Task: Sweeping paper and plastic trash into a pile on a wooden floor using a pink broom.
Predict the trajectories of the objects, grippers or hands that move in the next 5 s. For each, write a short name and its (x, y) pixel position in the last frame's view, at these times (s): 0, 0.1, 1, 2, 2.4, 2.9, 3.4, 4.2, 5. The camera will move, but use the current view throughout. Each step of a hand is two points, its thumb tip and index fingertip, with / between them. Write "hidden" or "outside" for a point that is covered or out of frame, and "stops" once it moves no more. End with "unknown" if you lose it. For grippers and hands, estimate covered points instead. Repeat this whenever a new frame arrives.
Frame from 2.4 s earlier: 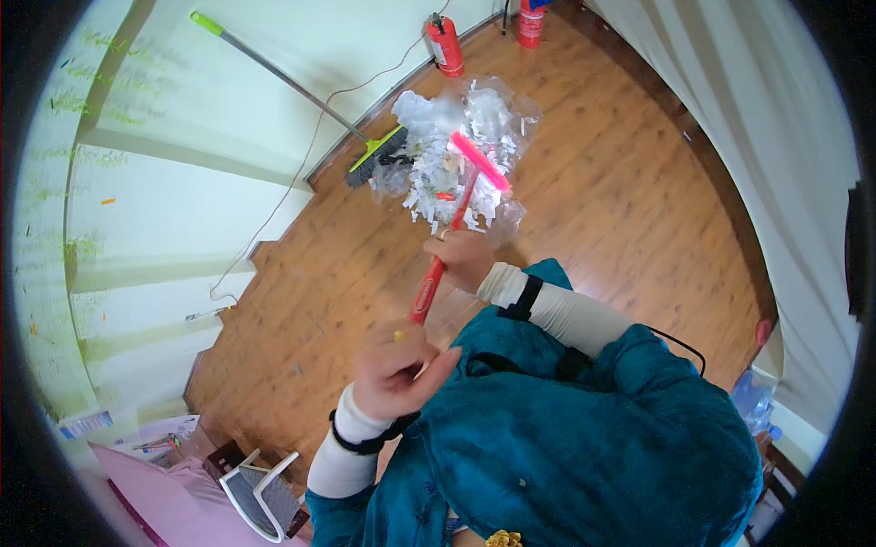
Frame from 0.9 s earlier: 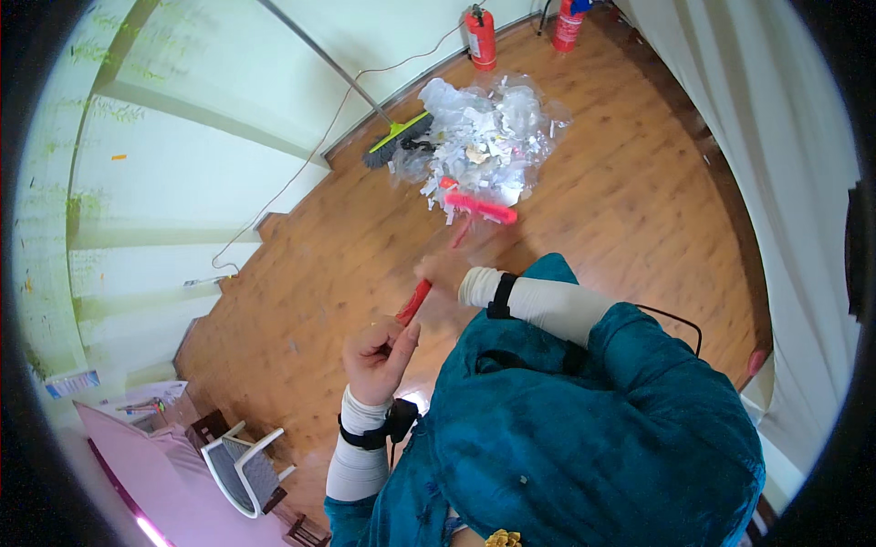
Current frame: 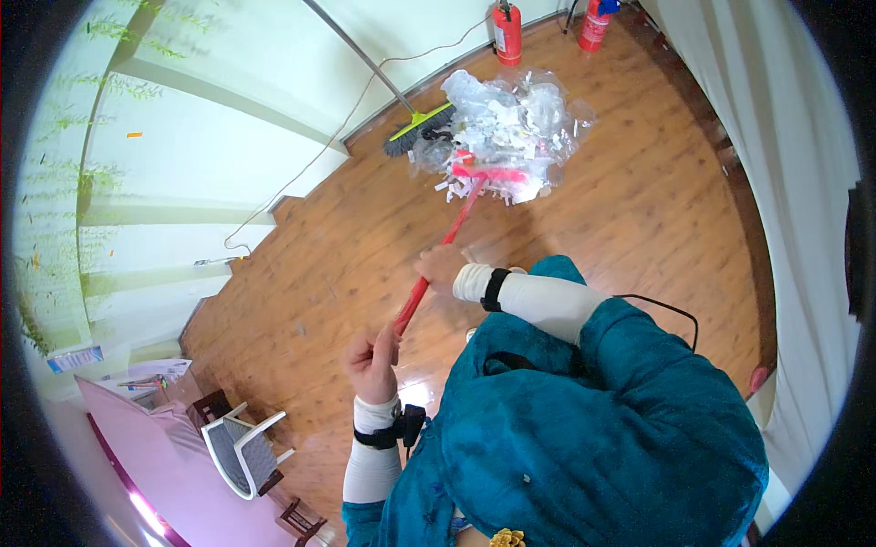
pink broom with red handle: (453, 232) (448, 234) (456, 243) (483, 269) (470, 219) (413, 225) (432, 202) (470, 202) (569, 315)
pile of paper and plastic trash: (504, 134) (503, 133) (507, 134) (505, 137) (506, 133) (509, 133) (512, 133) (513, 134) (522, 140)
left hand: (381, 330)/(386, 356) (368, 345)/(374, 373) (380, 341)/(389, 365) (431, 354)/(422, 375) (437, 331)/(423, 353) (401, 326)/(393, 347) (378, 334)/(374, 356) (423, 351)/(420, 372) (513, 469)/(496, 472)
right hand: (427, 277)/(429, 275) (422, 281)/(423, 278) (421, 285)/(424, 281) (454, 305)/(455, 302) (441, 260)/(444, 253) (389, 269)/(391, 261) (404, 250)/(408, 241) (436, 251)/(436, 239) (513, 335)/(515, 324)

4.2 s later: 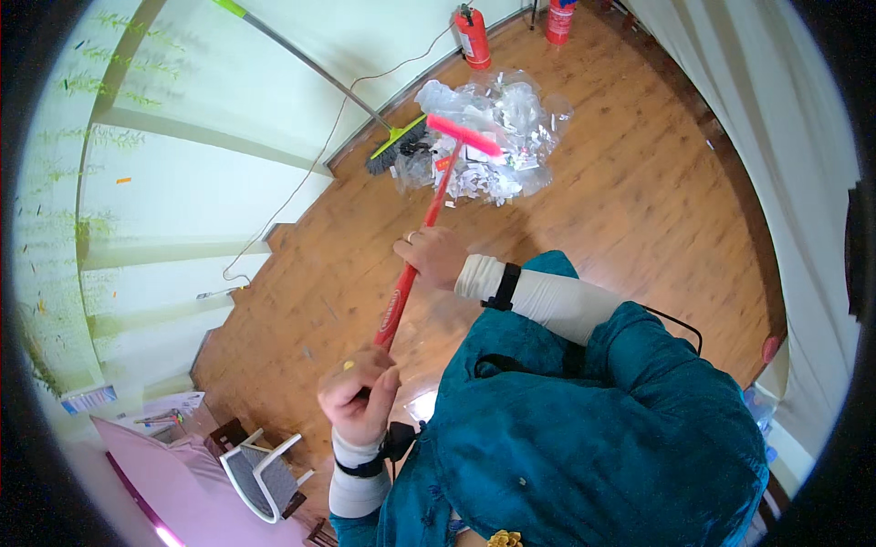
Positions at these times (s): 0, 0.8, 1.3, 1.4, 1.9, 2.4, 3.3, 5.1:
pink broom with red handle: (431, 217) (540, 317) (578, 286) (582, 251) (594, 94) (545, 23) (555, 91) (484, 347)
pile of paper and plastic trash: (485, 139) (495, 144) (495, 144) (495, 144) (505, 107) (496, 84) (483, 105) (460, 150)
left hand: (388, 365)/(389, 384) (487, 474)/(475, 477) (539, 430)/(522, 441) (556, 391)/(537, 408) (584, 113)/(572, 125) (577, 35)/(574, 38) (651, 185)/(631, 209) (535, 345)/(530, 346)
right hand: (412, 266)/(410, 255) (495, 340)/(495, 330) (531, 311)/(529, 302) (537, 284)/(534, 274) (561, 130)/(561, 125) (514, 78)/(514, 71) (529, 180)/(531, 168) (488, 340)/(486, 335)

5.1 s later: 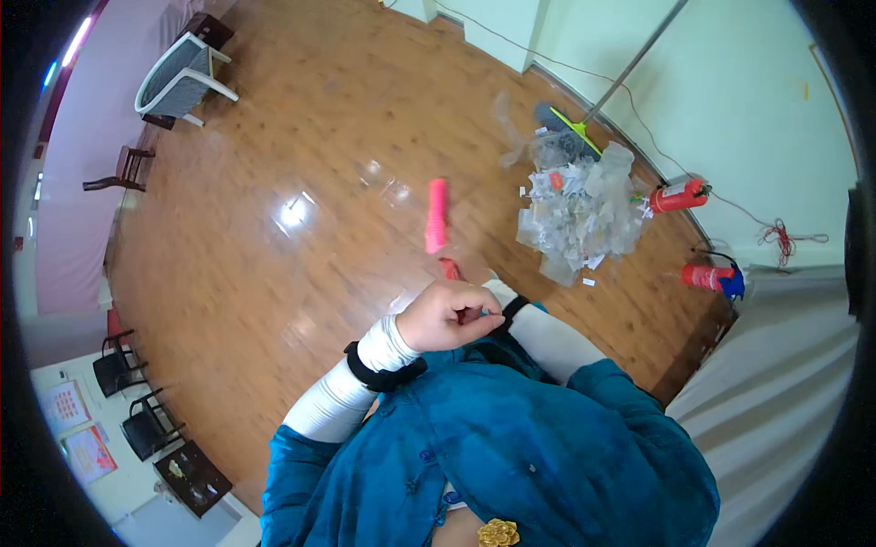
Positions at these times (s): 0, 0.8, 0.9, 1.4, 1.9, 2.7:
pink broom with red handle: (450, 269) (372, 271) (368, 277) (366, 304) (370, 271) (264, 165)
left hand: (495, 325)/(493, 320) (465, 284)/(462, 279) (458, 283)/(456, 278) (357, 367)/(363, 359) (388, 422)/(392, 428) (287, 347)/(292, 347)
right hand: (440, 267)/(444, 264) (421, 264)/(401, 266) (425, 273)/(400, 275) (396, 331)/(396, 321) (364, 277)/(365, 272) (266, 157)/(270, 160)

